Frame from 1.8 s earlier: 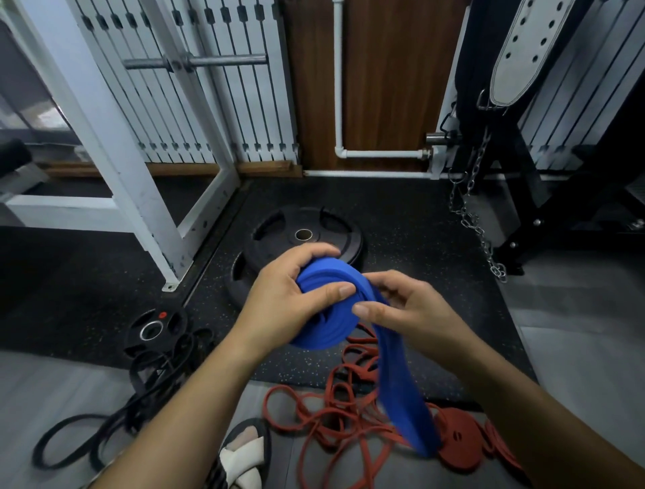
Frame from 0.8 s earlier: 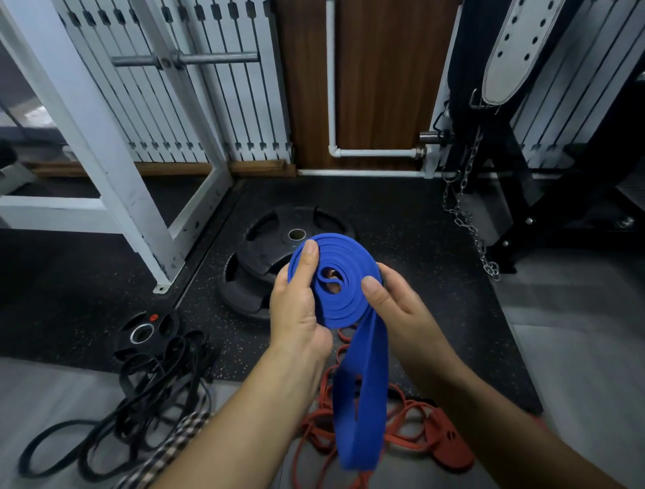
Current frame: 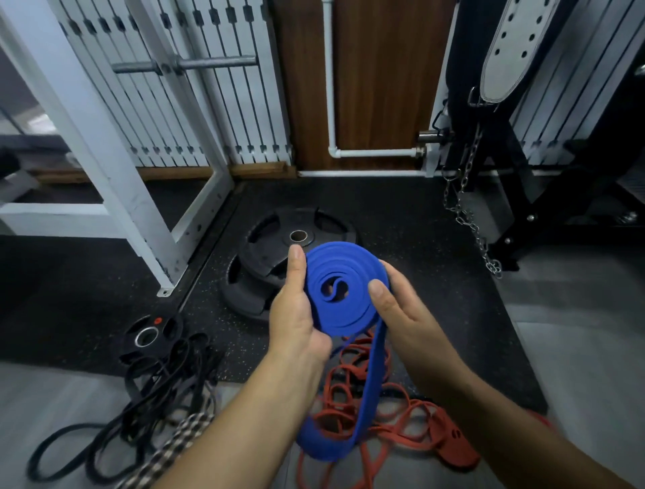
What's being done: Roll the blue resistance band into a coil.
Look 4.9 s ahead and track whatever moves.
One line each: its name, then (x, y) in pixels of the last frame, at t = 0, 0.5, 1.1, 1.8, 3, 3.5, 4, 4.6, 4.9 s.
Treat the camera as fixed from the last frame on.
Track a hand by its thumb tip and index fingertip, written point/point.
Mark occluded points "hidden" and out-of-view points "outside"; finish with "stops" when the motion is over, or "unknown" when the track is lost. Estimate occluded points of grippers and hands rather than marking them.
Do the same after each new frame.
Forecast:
blue resistance band: (343, 290) (352, 318) (336, 275) (337, 292) (450, 399) (478, 462) outside outside outside
left hand: (304, 241)/(335, 253) (356, 253)/(359, 269) (291, 235)/(319, 245) (315, 244)/(334, 254) (236, 260)/(199, 253) (445, 401)/(456, 403) (463, 469)/(459, 477) outside outside
right hand: (368, 284)/(354, 261) (374, 291)/(358, 280) (357, 277)/(360, 241) (374, 277)/(362, 260) (449, 361)/(439, 348) (484, 401)/(501, 410) outside outside outside

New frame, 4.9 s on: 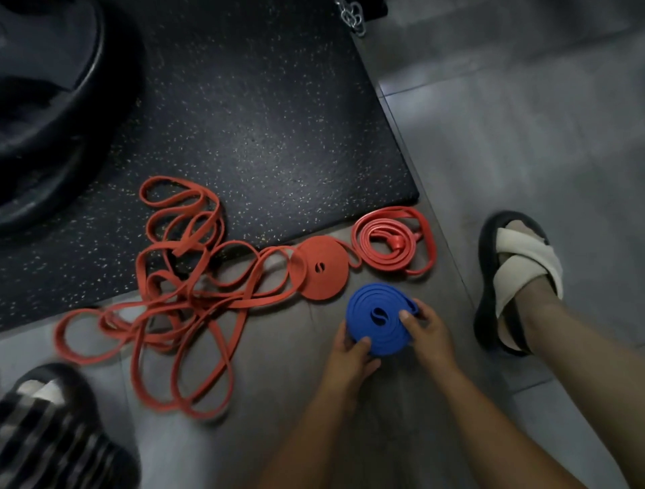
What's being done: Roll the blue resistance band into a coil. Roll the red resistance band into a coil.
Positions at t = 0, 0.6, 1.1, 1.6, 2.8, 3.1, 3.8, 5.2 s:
blue resistance band: (380, 318) (400, 308) (397, 312) stops
red resistance band: (181, 267) (181, 267) (181, 267) (181, 277) outside outside outside outside
left hand: (369, 339)/(360, 322) (380, 333)/(368, 316) (229, 343)/(217, 335) (157, 351)/(139, 345) unknown
right hand: (398, 315)/(399, 302) (416, 299)/(417, 286) (383, 280)/(398, 256) (183, 297)/(182, 283) unknown

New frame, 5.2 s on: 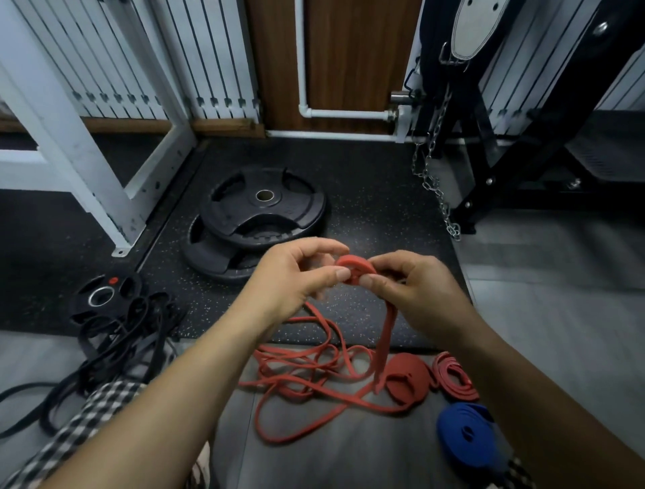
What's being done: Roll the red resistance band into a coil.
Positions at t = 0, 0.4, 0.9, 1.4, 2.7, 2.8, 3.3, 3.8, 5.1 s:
red resistance band: (356, 269) (350, 249) (348, 277) (345, 254) (349, 275) (349, 273) (349, 262) (341, 248) (340, 282)
left hand: (346, 276)/(352, 256) (341, 258)/(350, 243) (348, 278)/(356, 257) (336, 257)/(335, 244) (345, 276)/(355, 251) (344, 272)/(352, 255) (341, 265)/(342, 253) (334, 252)/(332, 247) (344, 273)/(350, 258)
right hand: (355, 276)/(352, 271) (356, 262)/(344, 244) (348, 277)/(342, 276) (345, 265)/(340, 249) (347, 281)/(344, 270) (344, 280)/(342, 264) (351, 270)/(347, 256) (354, 260)/(349, 241) (346, 290)/(340, 273)

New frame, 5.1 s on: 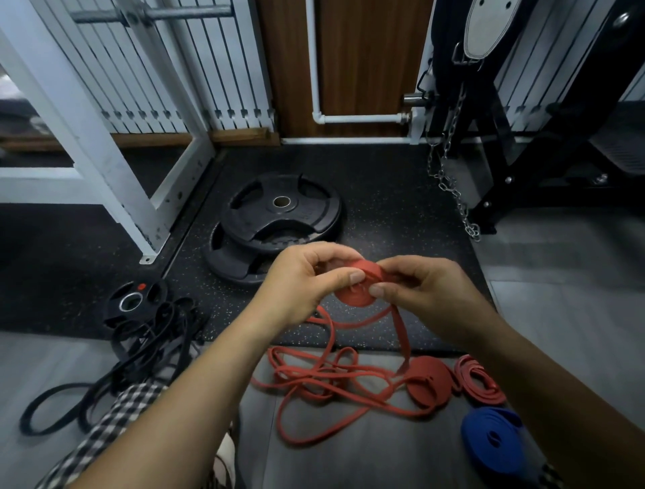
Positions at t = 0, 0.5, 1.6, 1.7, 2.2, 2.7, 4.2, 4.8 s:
red resistance band: (360, 283) (358, 292) (355, 256) (356, 255) (362, 278) (355, 263) (363, 277) (362, 267)
left hand: (363, 274)/(369, 260) (362, 276)/(367, 267) (336, 250)/(344, 239) (337, 254)/(349, 242) (357, 269)/(365, 259) (342, 251)/(347, 241) (355, 281)/(364, 262) (357, 276)/(355, 247)
right hand: (365, 291)/(359, 275) (364, 286)/(358, 276) (373, 264)/(361, 244) (376, 261)/(363, 239) (367, 278)/(363, 259) (371, 269)/(364, 259) (375, 281)/(372, 261) (371, 272)/(370, 255)

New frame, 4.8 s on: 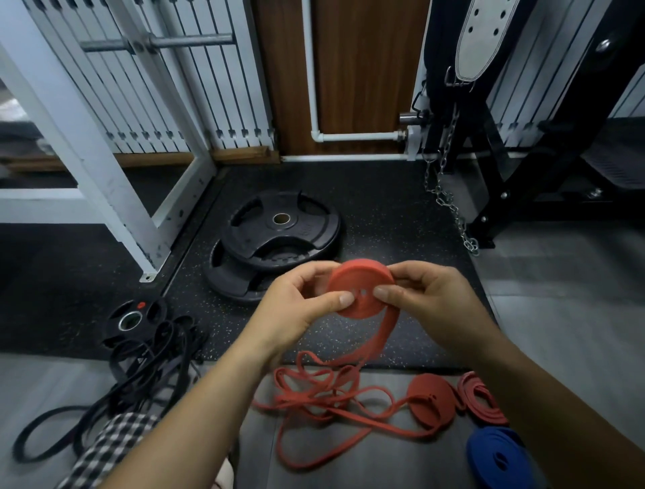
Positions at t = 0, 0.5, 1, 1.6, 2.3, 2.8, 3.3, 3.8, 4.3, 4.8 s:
red resistance band: (360, 288) (348, 276) (353, 302) (352, 275) (343, 284) (349, 310) (343, 291) (340, 291) (338, 287) (350, 302)
left hand: (355, 297)/(352, 268) (342, 269)/(347, 254) (359, 294)/(365, 280) (339, 266)/(344, 247) (335, 259)/(337, 248) (365, 296)/(364, 276) (341, 270)/(340, 261) (339, 268)/(340, 259) (320, 261)/(329, 254) (363, 291)/(356, 277)
right hand: (368, 292)/(367, 277) (362, 288)/(354, 275) (362, 303)/(356, 291) (372, 284)/(364, 275) (361, 292)/(353, 275) (361, 309)/(356, 301) (364, 290)/(361, 282) (361, 299)/(353, 280) (361, 292)/(355, 281) (368, 301)/(362, 280)

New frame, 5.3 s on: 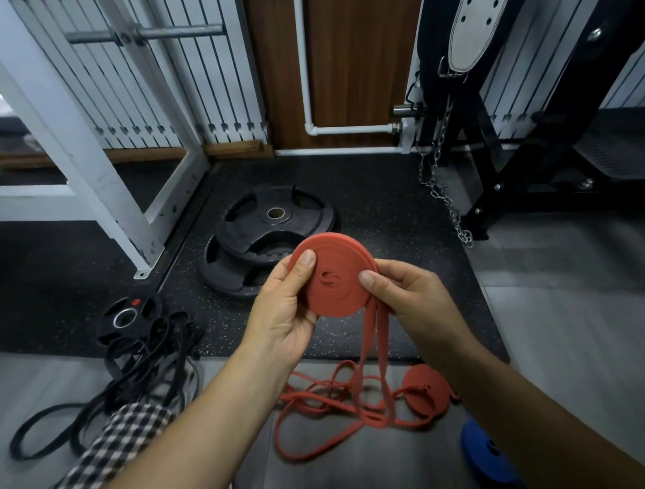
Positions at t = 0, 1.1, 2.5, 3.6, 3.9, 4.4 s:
red resistance band: (333, 275) (339, 315) (320, 330) (327, 323) (328, 319) (327, 299)
left hand: (315, 253)/(319, 247) (351, 285)/(354, 277) (340, 290)/(345, 289) (340, 273)/(342, 280) (345, 276)/(344, 280) (318, 248)/(325, 258)
right hand: (357, 276)/(350, 264) (351, 294)/(345, 285) (345, 316)/(344, 323) (356, 292)/(341, 295) (362, 291)/(350, 284) (362, 274)/(338, 282)

